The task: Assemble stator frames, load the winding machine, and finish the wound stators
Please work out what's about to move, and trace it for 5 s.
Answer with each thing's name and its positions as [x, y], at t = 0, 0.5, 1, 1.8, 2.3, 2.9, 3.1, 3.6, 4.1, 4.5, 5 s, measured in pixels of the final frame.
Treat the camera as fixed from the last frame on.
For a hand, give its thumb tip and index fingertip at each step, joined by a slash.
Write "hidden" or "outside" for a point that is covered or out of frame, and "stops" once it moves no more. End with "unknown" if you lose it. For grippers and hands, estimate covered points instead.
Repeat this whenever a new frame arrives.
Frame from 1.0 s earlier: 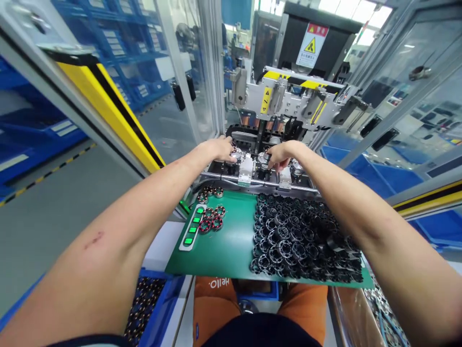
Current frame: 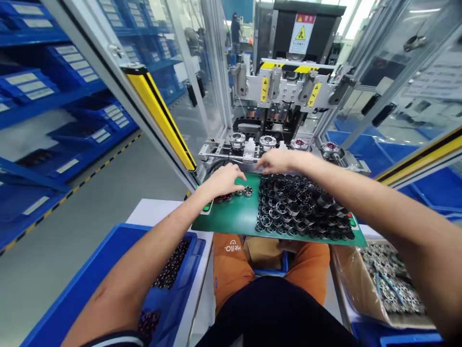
red-wound stator: [299, 143] [300, 142] [298, 146] [248, 181] [239, 198] stops
red-wound stator: [330, 147] [330, 146] [326, 150] [283, 199] [248, 200] stops
bare black and silver stator frame: hidden hidden hidden hidden hidden [279, 207] [278, 205] [239, 214] [235, 217] [236, 209] [245, 219]
bare black and silver stator frame: hidden hidden hidden hidden hidden [294, 213] [311, 211] [383, 238] [371, 239] [383, 234] [367, 237]
left hand: [243, 190]/[243, 184] [301, 148]/[301, 141] [302, 153]/[298, 145] [253, 187]/[247, 187] [237, 203]/[237, 202] [285, 212]/[284, 209] [275, 212]/[272, 208] [244, 218]/[243, 207] [240, 222]/[232, 211] [240, 217]/[237, 198] [247, 221]/[247, 208]
right hand: [261, 181]/[256, 175] [327, 152]/[330, 148] [321, 147]/[324, 145] [291, 204]/[293, 209] [254, 202]/[256, 195] [291, 215]/[291, 209] [313, 220]/[314, 216] [369, 234]/[378, 232] [361, 234]/[368, 234] [376, 235]/[383, 226] [364, 235]/[369, 233]

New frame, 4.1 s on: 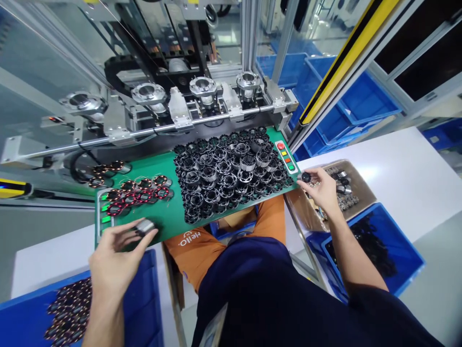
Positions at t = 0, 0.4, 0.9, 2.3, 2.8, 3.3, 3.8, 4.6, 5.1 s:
bare black and silver stator frame: [145, 228] [120, 230] [153, 229] [200, 79] [206, 86] [202, 82] stops
bare black and silver stator frame: [307, 177] [314, 171] [303, 178] [247, 71] [243, 81] [248, 76] stops
bare black and silver stator frame: hidden hidden hidden hidden hidden [183, 180] [130, 198] [144, 230] [138, 232]
bare black and silver stator frame: hidden hidden hidden hidden hidden [204, 170] [233, 163] [308, 178] [309, 179]
left hand: [156, 231]/[136, 224] [138, 234]/[106, 217] [160, 229]/[146, 216] [204, 90]/[199, 75] [215, 106]/[207, 78] [190, 183]/[186, 175] [136, 207]/[126, 208] [154, 228]/[143, 220] [146, 235]/[129, 226]
right hand: [297, 178]/[304, 173] [307, 176]/[314, 163] [299, 178]/[304, 173] [239, 79]/[247, 69] [245, 98]/[243, 79] [210, 175]/[214, 169] [234, 182]/[239, 161] [298, 182]/[306, 173] [300, 181]/[309, 173]

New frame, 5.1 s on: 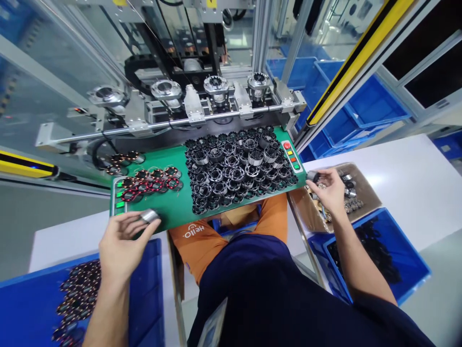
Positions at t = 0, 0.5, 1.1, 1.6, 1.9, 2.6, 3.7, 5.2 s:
red-wound stator: [174, 184] [174, 184] [174, 184] [174, 184] [174, 184] [174, 184] [174, 184] [181, 245]
bare black and silver stator frame: [149, 217] [145, 214] [113, 205] [55, 56] [85, 75] [98, 80] [99, 92] [54, 139]
bare black and silver stator frame: [313, 177] [314, 176] [319, 158] [151, 56] [163, 75] [164, 74] [165, 82] [165, 82]
left hand: [156, 221]/[141, 211] [156, 216]/[142, 207] [130, 208]/[119, 196] [66, 68]/[55, 50] [93, 86]/[91, 72] [107, 93]/[106, 77] [112, 105]/[104, 82] [192, 259]/[138, 250]
right hand: [304, 179]/[314, 172] [305, 180]/[314, 168] [309, 162]/[318, 148] [158, 73]/[141, 53] [166, 88]/[156, 71] [169, 88]/[159, 75] [193, 83]/[193, 65] [303, 170]/[303, 165]

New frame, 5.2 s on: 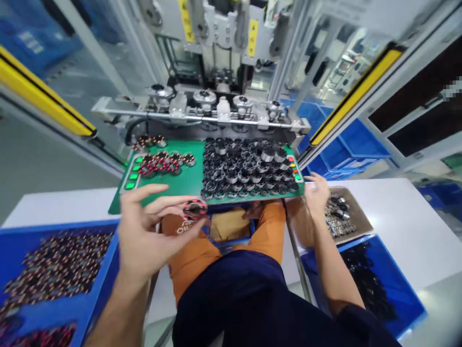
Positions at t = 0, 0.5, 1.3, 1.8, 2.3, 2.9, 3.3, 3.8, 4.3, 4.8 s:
red-wound stator: [193, 209] [240, 245] [243, 220] [240, 231] [233, 243] [224, 246] [218, 243] [221, 238] [226, 245] [231, 244]
left hand: [203, 219]/[170, 189] [237, 257]/[229, 237] [223, 231]/[224, 233] [226, 230]/[224, 234] [226, 239]/[226, 243] [232, 255]/[220, 230] [226, 246]/[221, 234] [233, 237]/[226, 227] [233, 243]/[230, 234] [224, 236]/[233, 248]
right hand: [304, 176]/[304, 173] [237, 254]/[236, 230] [239, 224]/[240, 210] [238, 236]/[238, 214] [234, 251]/[232, 221] [223, 253]/[221, 224] [239, 225]/[240, 224] [229, 239]/[230, 236] [225, 241]/[226, 235] [236, 252]/[239, 249]

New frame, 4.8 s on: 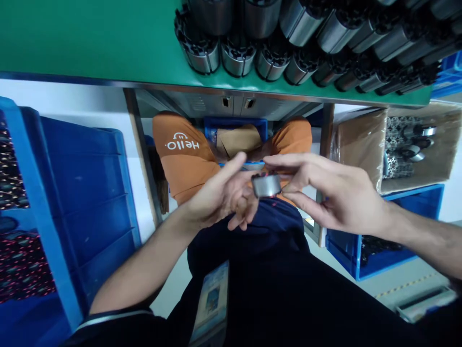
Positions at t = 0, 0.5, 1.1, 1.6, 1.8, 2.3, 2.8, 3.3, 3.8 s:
copper-wound stator: outside outside outside outside outside outside outside outside [283, 179]
red-wound stator: [266, 185] [264, 196] [267, 191] [261, 192] [269, 192] [266, 196] [103, 9] [140, 6] [140, 6]
left hand: [260, 172]/[268, 190] [275, 209]/[283, 191] [270, 198]/[281, 186] [267, 199]/[276, 183] [270, 199]/[281, 204] [267, 199]/[273, 202] [145, 58]/[138, 51] outside [289, 193]/[329, 134]
right hand: [279, 202]/[286, 198] [296, 213]/[298, 194] [301, 210]/[311, 195] [300, 216]/[315, 196] [291, 207]/[292, 210] [289, 222]/[295, 211] [283, 206]/[281, 199] [282, 236]/[268, 222] [299, 196]/[284, 119]

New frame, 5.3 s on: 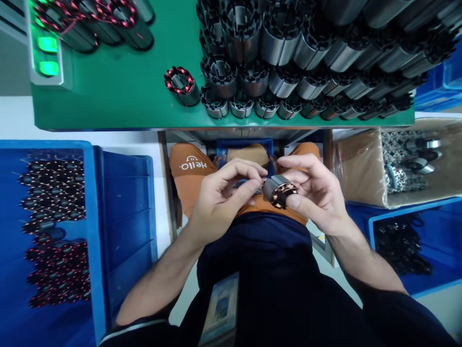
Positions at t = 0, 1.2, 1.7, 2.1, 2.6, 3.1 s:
copper-wound stator: [279, 191] [262, 187] [267, 193] [271, 197] [276, 202] [271, 199]
left hand: [261, 177]/[258, 184] [286, 197]/[273, 171] [290, 198]/[283, 176] [272, 180]/[281, 198] [286, 215]/[294, 196] [277, 210]/[283, 194]
right hand: [278, 207]/[281, 163] [276, 195]/[283, 191] [269, 194]/[274, 182] [283, 207]/[290, 205] [295, 217]/[296, 203] [282, 228]/[310, 218]

